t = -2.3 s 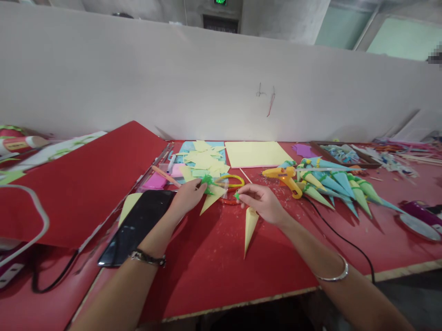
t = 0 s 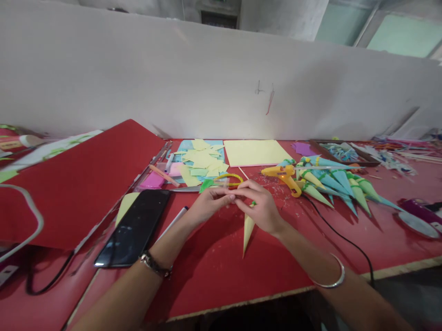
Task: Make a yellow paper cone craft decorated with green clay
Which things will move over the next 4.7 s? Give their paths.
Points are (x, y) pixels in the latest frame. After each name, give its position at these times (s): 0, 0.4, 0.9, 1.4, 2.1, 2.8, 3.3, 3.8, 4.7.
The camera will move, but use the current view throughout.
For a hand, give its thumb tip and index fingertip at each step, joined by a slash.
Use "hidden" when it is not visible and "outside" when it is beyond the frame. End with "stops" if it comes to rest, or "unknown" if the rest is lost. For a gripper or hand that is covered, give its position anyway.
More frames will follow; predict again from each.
small green clay piece: hidden (235, 192) (241, 186) (247, 180) hidden hidden hidden (244, 183) (248, 184)
left hand: (238, 196)/(237, 203) (235, 193)/(235, 201) (237, 194)/(234, 203) (230, 188)/(227, 196) (232, 189)/(234, 191) (237, 195)/(235, 196) (232, 188)/(231, 189) (229, 187)/(226, 192) (227, 184)/(230, 191)
right hand: (237, 198)/(227, 194) (236, 197)/(229, 188) (236, 196)/(231, 196) (250, 184)/(245, 183) (245, 186)/(237, 187) (247, 183)/(240, 182) (244, 185)/(240, 187) (245, 186)/(243, 184) (249, 180)/(243, 187)

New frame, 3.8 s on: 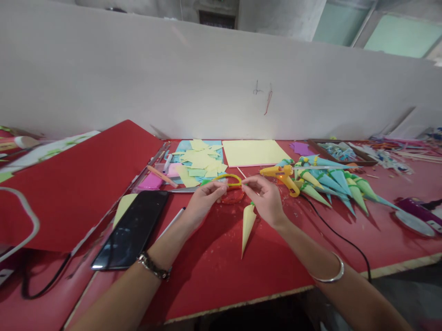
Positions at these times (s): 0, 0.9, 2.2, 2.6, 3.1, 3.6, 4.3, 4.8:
left hand: (228, 187)/(224, 193) (226, 184)/(229, 192) (229, 187)/(229, 196) (229, 189)/(229, 201) (233, 192)/(236, 196) (231, 196)/(235, 199) (235, 201)/(241, 204) (233, 211)/(245, 210)
right hand: (243, 186)/(241, 185) (247, 181)/(241, 188) (241, 187)/(241, 184) (244, 185)/(240, 183) (239, 194)/(240, 197) (238, 194)/(242, 200) (244, 187)/(246, 190) (247, 182)/(249, 184)

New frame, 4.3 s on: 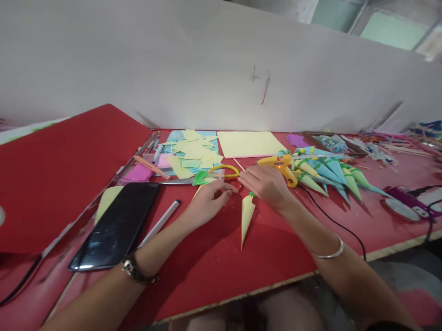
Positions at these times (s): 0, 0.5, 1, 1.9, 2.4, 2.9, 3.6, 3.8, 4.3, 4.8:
yellow paper cone with green clay tip: (247, 214) (247, 214) (249, 209) (213, 229) (206, 244) (215, 239) (206, 241) (206, 246) (206, 249) (211, 245)
left hand: (232, 192)/(238, 195) (230, 202)/(242, 200) (263, 220)/(239, 201) (225, 215)/(220, 207) (218, 228)/(216, 208) (229, 232)/(226, 213) (223, 238)/(218, 220) (223, 243)/(219, 223) (221, 247)/(219, 221) (225, 240)/(230, 230)
right hand: (242, 177)/(243, 180) (245, 171)/(246, 174) (245, 166)/(249, 171) (281, 171)/(266, 165) (279, 217)/(270, 206) (237, 233)/(227, 225) (222, 238)/(213, 231) (224, 238)/(212, 237) (222, 242)/(215, 241) (227, 227)/(222, 225)

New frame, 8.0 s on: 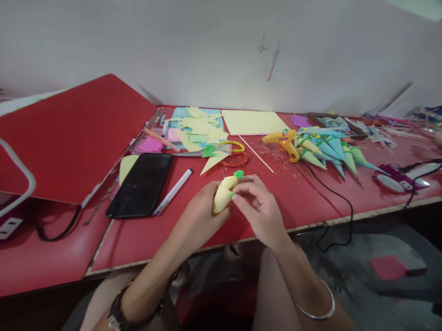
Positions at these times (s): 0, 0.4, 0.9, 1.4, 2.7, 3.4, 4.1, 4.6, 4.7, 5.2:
yellow paper cone with green clay tip: (223, 198) (221, 196) (208, 192) (208, 191) (224, 195) stops
small green clay piece: (229, 196) (230, 195) (202, 176) (202, 177) (228, 189) (228, 188) (227, 187) (229, 189) stops
left hand: (231, 205)/(232, 188) (232, 205)/(237, 202) (222, 188)/(231, 180) (222, 188)/(231, 177) (238, 195)/(233, 205) (237, 196)/(237, 198) (236, 196)/(232, 207) (239, 199)/(238, 199) (239, 199)/(238, 198) (241, 202)/(238, 206)
right hand: (234, 197)/(230, 195) (238, 195)/(231, 187) (234, 195)/(226, 187) (226, 199)/(223, 200) (243, 191)/(237, 185) (242, 191)/(236, 183) (240, 191)/(232, 187) (237, 193)/(234, 189) (237, 193)/(238, 185) (235, 195)/(239, 179)

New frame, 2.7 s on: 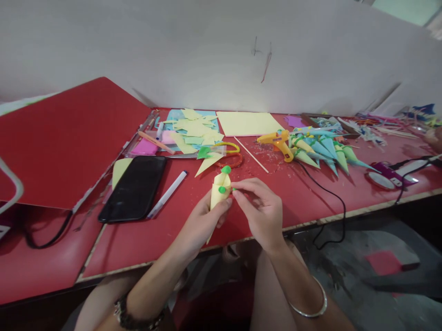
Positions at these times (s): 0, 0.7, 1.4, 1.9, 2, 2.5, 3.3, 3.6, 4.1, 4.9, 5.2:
small green clay piece: (234, 190) (230, 190) (227, 191) (228, 192) (228, 193) stops
left hand: (232, 197)/(228, 207) (231, 197)/(231, 199) (230, 198)/(226, 208) (233, 200)/(233, 200) (233, 200)/(232, 200) (235, 203)/(232, 208) (235, 206)/(224, 217) (236, 208)/(227, 214) (234, 211)/(230, 210) (234, 209)/(231, 211) (236, 208)/(229, 209)
right hand: (236, 192)/(230, 187) (235, 193)/(229, 185) (234, 193)/(225, 189) (231, 194)/(228, 190) stops

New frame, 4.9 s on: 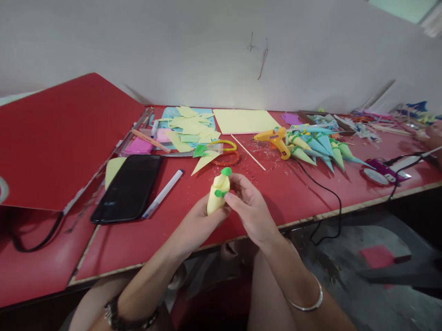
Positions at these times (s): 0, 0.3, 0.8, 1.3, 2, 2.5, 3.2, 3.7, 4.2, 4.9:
clear bag of green clay: (206, 150) (206, 150) (206, 150) (206, 150) (206, 150) (206, 150) (209, 143) (198, 186) (182, 189) (202, 191)
yellow paper cone with green clay tip: (218, 196) (220, 194) (224, 193) (224, 193) (225, 193) (204, 184) (200, 198) stops
small green clay piece: (218, 193) (219, 192) (218, 192) (218, 193) (221, 196) (201, 181) hidden hidden hidden hidden
small green clay piece: (224, 194) (226, 193) hidden hidden hidden (209, 182) hidden hidden hidden hidden
left hand: (230, 208)/(227, 210) (233, 207)/(225, 208) (231, 209)/(220, 210) (232, 209)/(222, 210) (235, 202)/(234, 206) (224, 193)/(214, 192) (205, 190)/(194, 167) (197, 187)/(165, 151) (190, 185)/(177, 157) (192, 180)/(205, 173)
right hand: (225, 195)/(224, 180) (227, 195)/(226, 178) (223, 194)/(226, 180) (226, 194)/(225, 180) (220, 198)/(223, 180) (234, 169)/(233, 159) (219, 141)/(214, 144) (232, 175)/(219, 176) (219, 204)/(213, 188) (225, 200)/(214, 194)

